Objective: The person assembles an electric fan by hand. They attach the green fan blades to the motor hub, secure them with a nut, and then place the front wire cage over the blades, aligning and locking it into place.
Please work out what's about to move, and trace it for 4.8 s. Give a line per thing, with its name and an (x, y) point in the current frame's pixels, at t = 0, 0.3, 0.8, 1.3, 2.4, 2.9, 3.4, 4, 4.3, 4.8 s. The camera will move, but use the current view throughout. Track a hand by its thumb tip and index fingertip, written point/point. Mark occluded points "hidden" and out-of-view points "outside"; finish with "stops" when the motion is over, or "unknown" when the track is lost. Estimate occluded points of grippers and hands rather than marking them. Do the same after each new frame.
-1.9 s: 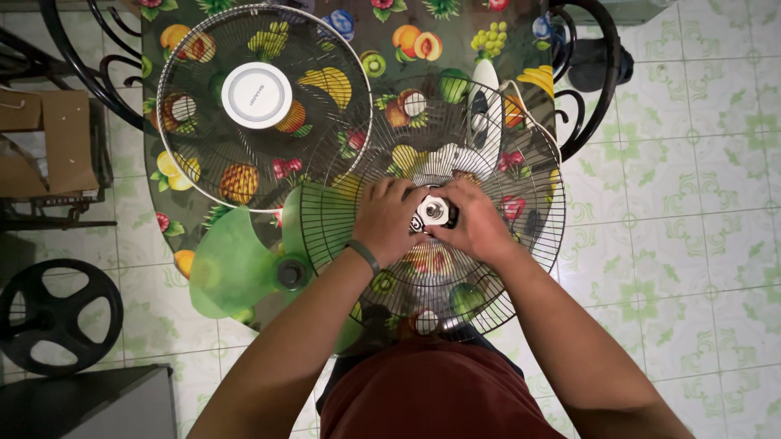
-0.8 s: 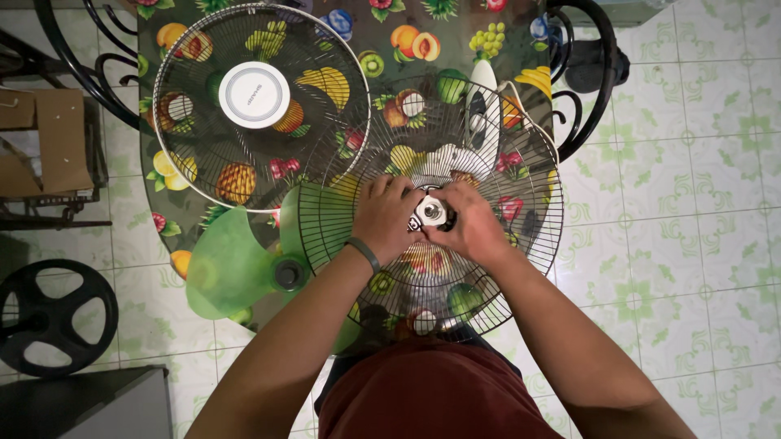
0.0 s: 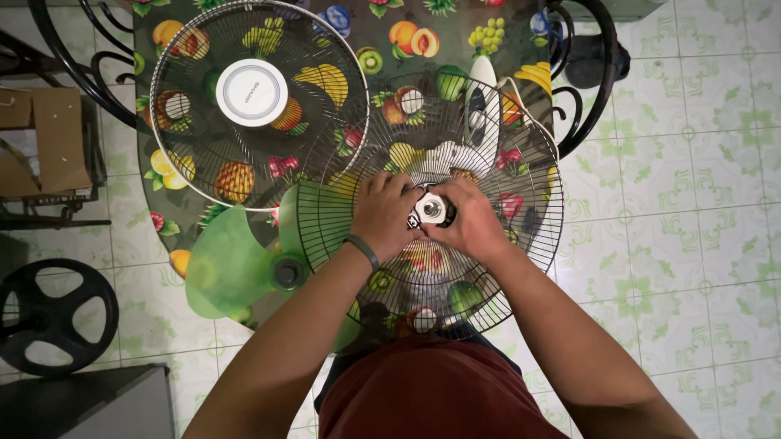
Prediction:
left hand: (423, 240)/(418, 198) (425, 241)/(418, 197) (424, 241)/(421, 197) (424, 241)/(421, 195) (423, 240)/(421, 196) (424, 240)/(424, 180) (423, 240)/(423, 193) (423, 239)/(416, 196) stops
right hand: (428, 228)/(434, 192) (425, 228)/(438, 196) (421, 228)/(444, 198) (436, 229)/(434, 194) (434, 232)/(432, 187) (443, 229)/(428, 186) (438, 234)/(433, 193) (429, 233)/(426, 195) (431, 230)/(427, 196) (423, 227)/(432, 195)

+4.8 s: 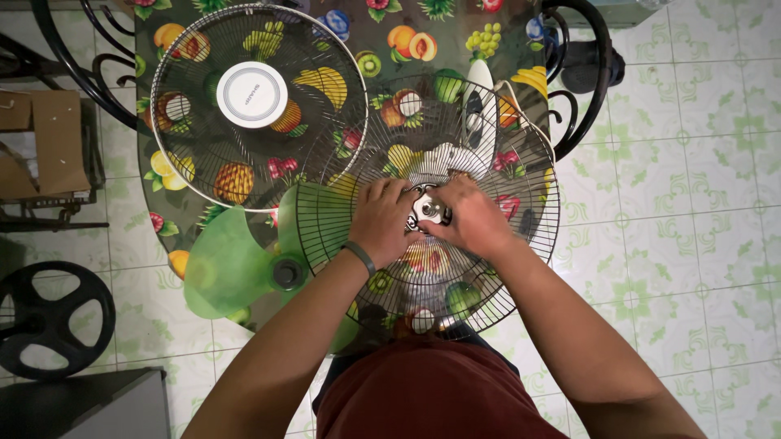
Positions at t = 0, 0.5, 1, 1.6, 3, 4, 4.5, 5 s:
right hand: (422, 225)/(432, 194) (413, 215)/(442, 199) (423, 227)/(428, 193) (429, 228)/(418, 193) (436, 229)/(416, 205) (431, 227)/(427, 192) (433, 226)/(428, 190) (414, 221)/(442, 192)

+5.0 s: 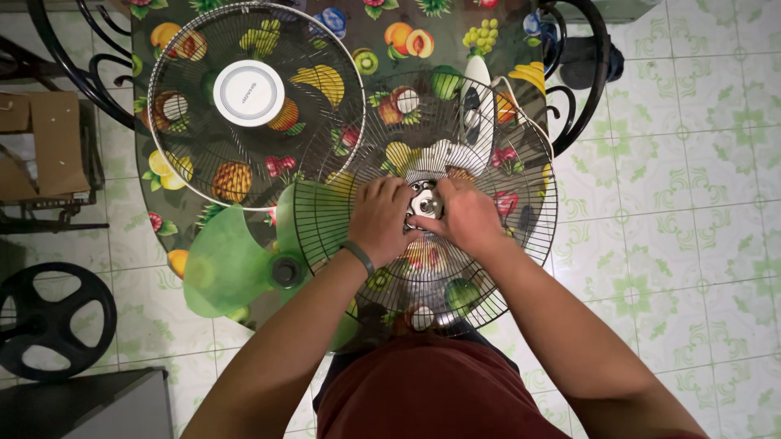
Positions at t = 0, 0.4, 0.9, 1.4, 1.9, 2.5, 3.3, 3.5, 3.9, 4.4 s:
right hand: (412, 221)/(441, 192) (426, 229)/(423, 191) (427, 229)/(425, 193) (426, 228)/(420, 191) (428, 227)/(431, 190) (425, 221)/(427, 180) (422, 224)/(449, 193) (434, 231)/(422, 187) (421, 220)/(441, 190) (420, 220)/(443, 190)

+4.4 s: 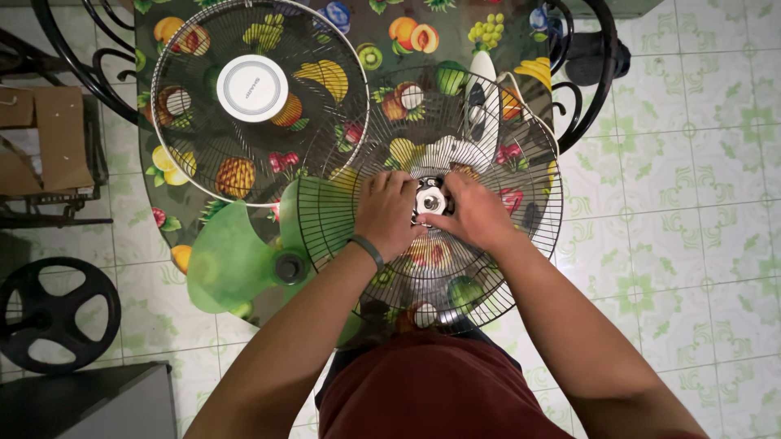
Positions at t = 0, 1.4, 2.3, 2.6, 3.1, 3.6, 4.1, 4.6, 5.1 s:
right hand: (423, 220)/(447, 190) (419, 220)/(448, 206) (438, 226)/(429, 187) (424, 224)/(448, 197) (440, 227)/(425, 192) (427, 228)/(434, 190) (421, 225)/(442, 192) (436, 225)/(421, 188) (422, 223)/(446, 197)

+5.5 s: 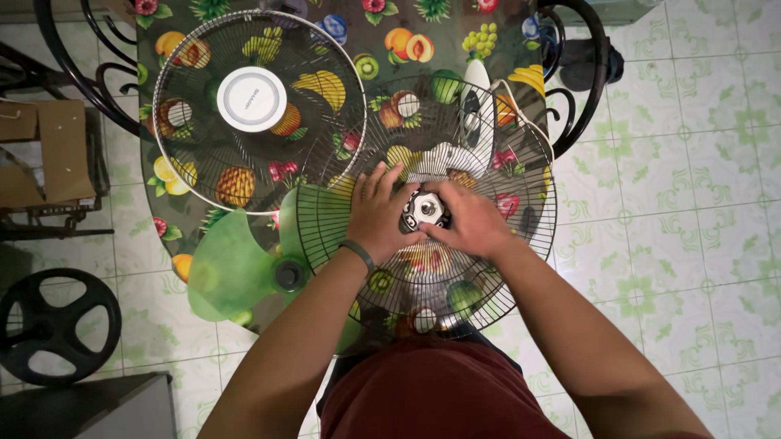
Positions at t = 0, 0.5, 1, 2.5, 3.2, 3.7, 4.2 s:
right hand: (423, 227)/(430, 191) (431, 225)/(433, 195) (420, 222)/(448, 200) (414, 212)/(439, 195) (431, 209)/(435, 198) stops

